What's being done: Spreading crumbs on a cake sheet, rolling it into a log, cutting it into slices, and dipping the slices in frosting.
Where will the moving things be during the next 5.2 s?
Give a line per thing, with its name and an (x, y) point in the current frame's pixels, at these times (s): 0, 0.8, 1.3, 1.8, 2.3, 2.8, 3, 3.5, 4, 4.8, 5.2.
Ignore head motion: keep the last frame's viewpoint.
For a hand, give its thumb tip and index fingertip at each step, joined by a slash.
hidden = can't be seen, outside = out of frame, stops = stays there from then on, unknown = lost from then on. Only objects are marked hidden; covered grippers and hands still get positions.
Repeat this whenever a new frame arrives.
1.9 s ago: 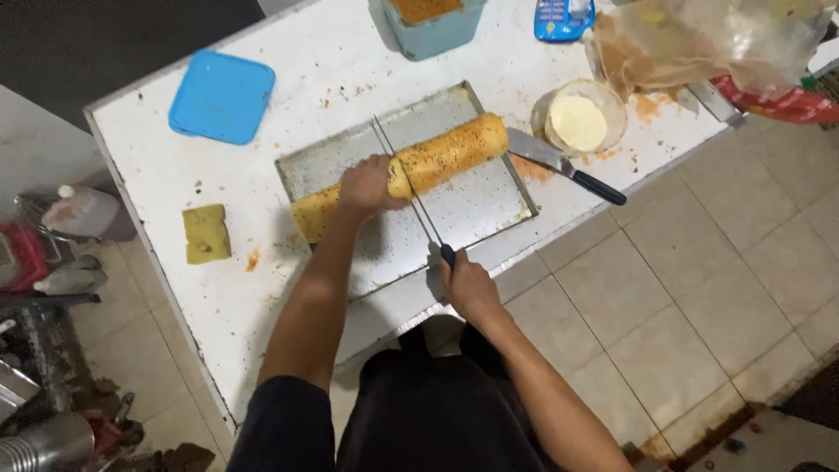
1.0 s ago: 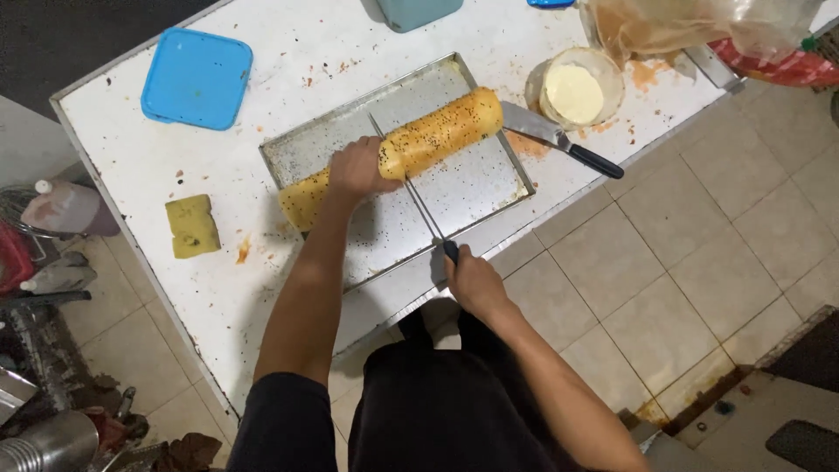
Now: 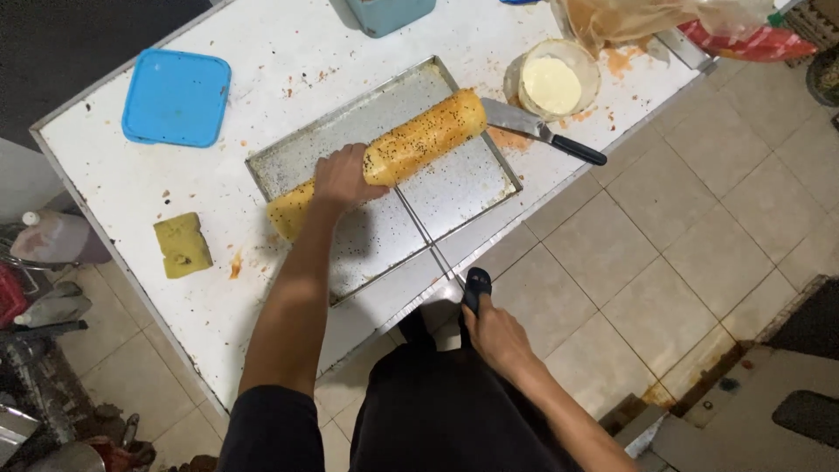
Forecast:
long black-handled bread knife: (434, 246) (465, 272) (532, 260) (556, 228) (526, 217) (564, 196) (618, 201) (674, 208) (549, 140) (415, 186) (419, 185)
seeded cake roll half: (317, 197) (288, 165) (267, 80) (269, 129) (200, 218) (339, 86) (446, 30) (502, 23) stops
seeded cake roll piece: (434, 131) (434, 131) (434, 131) (434, 131) (434, 131) (434, 131) (434, 131) (434, 131) (437, 132) (398, 163) (393, 168)
left hand: (382, 191)/(364, 158) (315, 174)/(277, 122) (303, 98)/(267, 59) (305, 135)/(263, 104) (231, 203)/(167, 204) (368, 102)/(321, 52) (477, 50)/outside (525, 43)/outside (436, 166)/(421, 115) (391, 166)/(368, 155) (326, 134)/(312, 130)
right hand: (464, 309)/(477, 307) (513, 341)/(523, 359) (570, 338)/(572, 359) (597, 303)/(590, 316) (573, 289)/(582, 310) (594, 283)/(595, 305) (635, 290)/(629, 311) (683, 289)/(670, 306) (599, 217)/(586, 226) (466, 255)/(473, 258) (468, 253)/(476, 260)

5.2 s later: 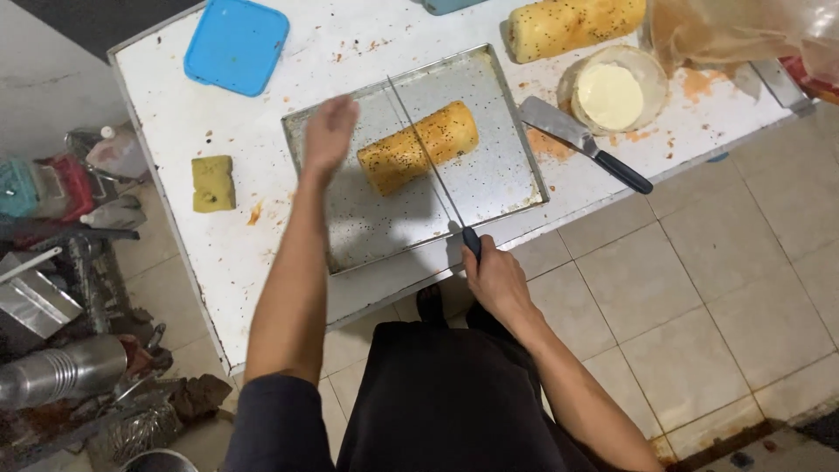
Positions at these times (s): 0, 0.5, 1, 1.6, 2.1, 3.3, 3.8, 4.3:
long black-handled bread knife: (435, 170) (432, 172) (431, 174) (433, 173) (432, 172) (415, 146) (417, 148) (424, 162)
left hand: (355, 100)/(345, 94) (364, 123)/(351, 114) (417, 149)/(399, 130) (403, 133)/(388, 125) (414, 141)/(401, 129) (422, 180)/(402, 139) stops
right hand: (468, 250)/(476, 259) (466, 251)/(476, 256) (466, 251)/(476, 255) (466, 252)/(479, 252) (466, 250)/(478, 255) (444, 219)/(459, 225) (450, 223)/(463, 224) (459, 234)/(467, 239)

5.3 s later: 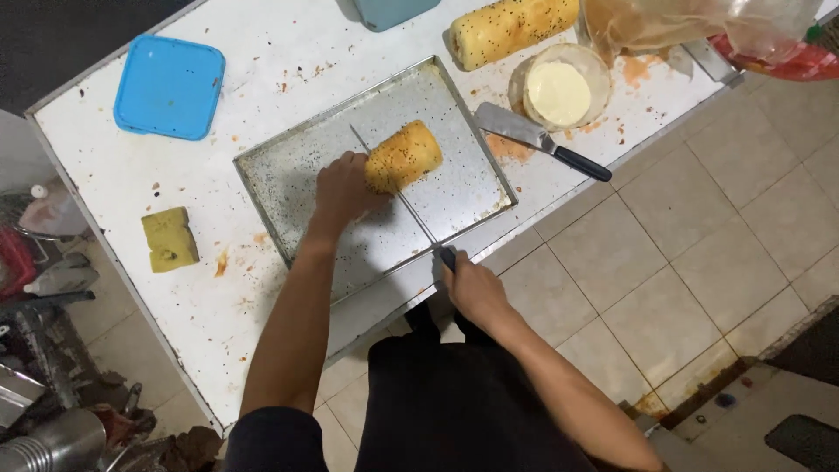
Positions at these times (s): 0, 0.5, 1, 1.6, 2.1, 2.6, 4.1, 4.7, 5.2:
long black-handled bread knife: (404, 202) (431, 240) (473, 288) (399, 230) (402, 229) (370, 200) (397, 224) (422, 244) (427, 250)
seeded cake roll piece: (391, 165) (395, 162) (408, 156) stops
left hand: (393, 198)/(367, 164) (388, 194)/(369, 164) (386, 204)/(353, 159) (351, 186)/(327, 176) (353, 185)/(330, 174) (351, 186)/(329, 175) (357, 188)/(329, 175) (360, 191)/(333, 178) (370, 207)/(336, 180)
right hand: (447, 267)/(458, 264) (472, 314)/(493, 306) (515, 365)/(528, 369) (453, 296)/(465, 295) (460, 298)/(473, 293) (425, 273)/(437, 269) (429, 273)/(439, 261) (474, 299)/(484, 298) (474, 304)/(486, 302)

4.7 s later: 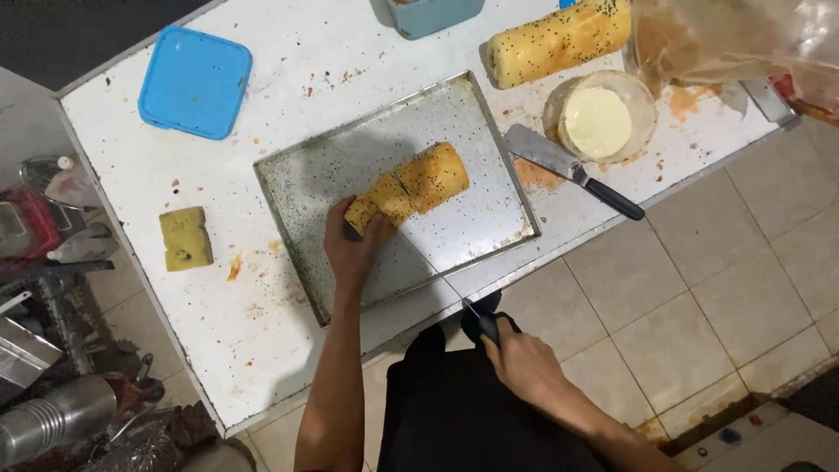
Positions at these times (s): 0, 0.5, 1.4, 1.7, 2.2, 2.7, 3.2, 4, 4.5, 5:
long black-handled bread knife: (438, 273) (442, 276) (446, 285) (418, 265) (436, 299) (457, 303) (526, 285) (467, 213) (453, 213) (464, 249)
seeded cake roll slice: (362, 214) (367, 219) (364, 222) (365, 219) (336, 221) (291, 184) (296, 190) stops
seeded cake roll slice: (389, 198) (389, 198) (389, 198) (389, 198) (389, 198) (389, 198) (343, 170) stops
left hand: (380, 212)/(353, 195) (388, 229)/(355, 199) (387, 247)/(352, 209) (391, 244)/(349, 205) (353, 250)/(318, 207) (333, 210)/(312, 215) (355, 184)/(343, 143) (451, 190)/(421, 151) (445, 183)/(427, 159) (443, 185)/(428, 163)
right hand: (486, 339)/(497, 335) (485, 339)/(498, 337) (509, 373)/(523, 370) (462, 333)/(481, 325) (478, 370)/(493, 363) (486, 385)/(493, 385) (531, 383)/(531, 396) (486, 305)/(494, 310) (470, 300)/(478, 307) (483, 338)/(492, 338)

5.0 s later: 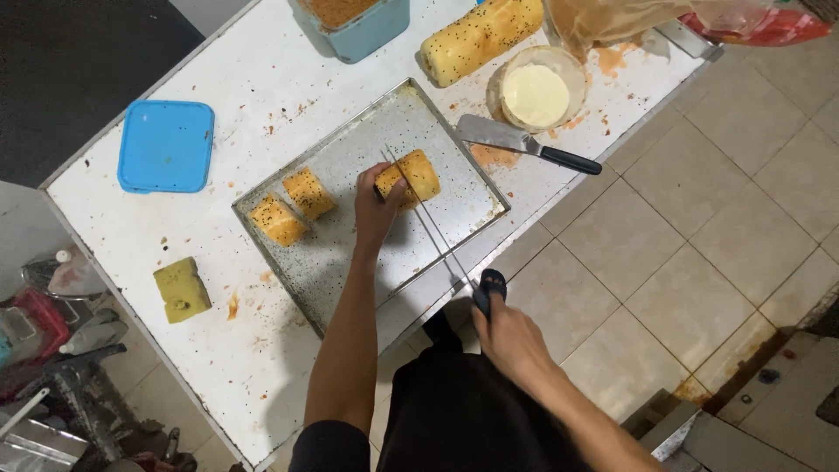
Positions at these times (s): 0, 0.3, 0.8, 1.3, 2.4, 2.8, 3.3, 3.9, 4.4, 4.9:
long black-handled bread knife: (439, 232) (422, 204) (425, 210) (429, 216) (449, 252) (439, 241) (464, 285) (466, 278) (520, 238) (557, 157)
seeded cake roll piece: (409, 180) (409, 181) (411, 178) (412, 180) (418, 181) (413, 182) (419, 175) (419, 175) (419, 175) (428, 177)
seeded cake roll slice: hidden hidden hidden hidden hidden hidden (397, 189) (381, 203) (352, 180) (339, 164)
left hand: (406, 178)/(389, 163) (406, 178)/(389, 163) (408, 177)/(390, 163) (409, 178)/(390, 163) (419, 204)/(391, 167) (419, 206)/(392, 168) (415, 207)/(389, 172) (399, 220)/(374, 179) (352, 180)/(349, 142) (439, 200)/(432, 132)
right hand: (475, 310)/(486, 310) (456, 290)/(469, 291) (461, 286)/(474, 288) (460, 295)/(475, 285) (473, 307)/(486, 304) (471, 310)/(483, 310) (499, 365)/(514, 364) (501, 352)/(514, 357) (541, 331)/(542, 346) (590, 249)/(598, 272)

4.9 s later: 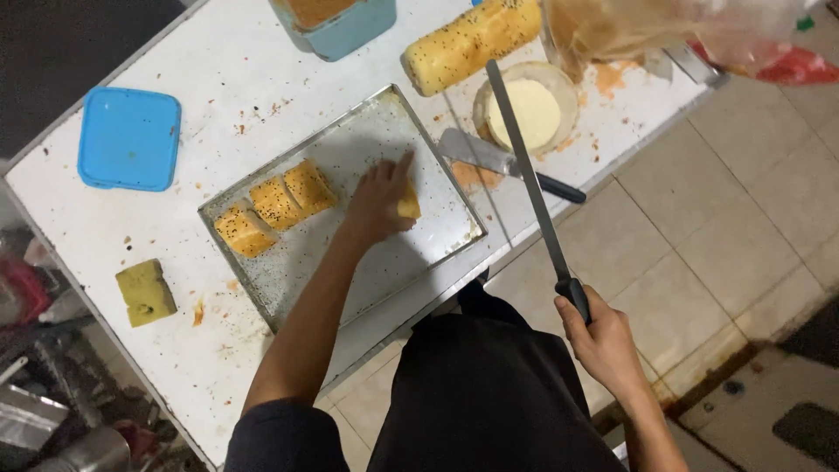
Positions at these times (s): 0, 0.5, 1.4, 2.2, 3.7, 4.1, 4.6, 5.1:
long black-handled bread knife: (536, 197) (543, 130) (630, 111) (409, 162) (484, 118) (625, 129) (511, 138) (355, 228)
metal baking tray: (342, 222) (342, 222) (342, 222) (347, 217) (234, 176) stops
seeded cake roll half: (472, 46) (472, 46) (472, 46) (472, 46) (472, 46) (475, 40) (291, 169) (282, 188)
seeded cake roll piece: (404, 198) (419, 241) (344, 154) (221, 111) stops
left hand: (414, 222)/(410, 151) (433, 266)/(417, 213) (369, 180)/(353, 122) (295, 308)/(254, 307) (425, 113)/(397, 70) (483, 64)/(472, 14) (307, 187)/(265, 139) (281, 230)/(254, 176)
right hand: (559, 299)/(565, 321) (590, 224)/(600, 248) (661, 213)/(661, 231) (477, 222)/(485, 206) (509, 220)/(519, 218) (595, 241)/(600, 244) (532, 244)/(537, 239) (409, 303)/(420, 300)

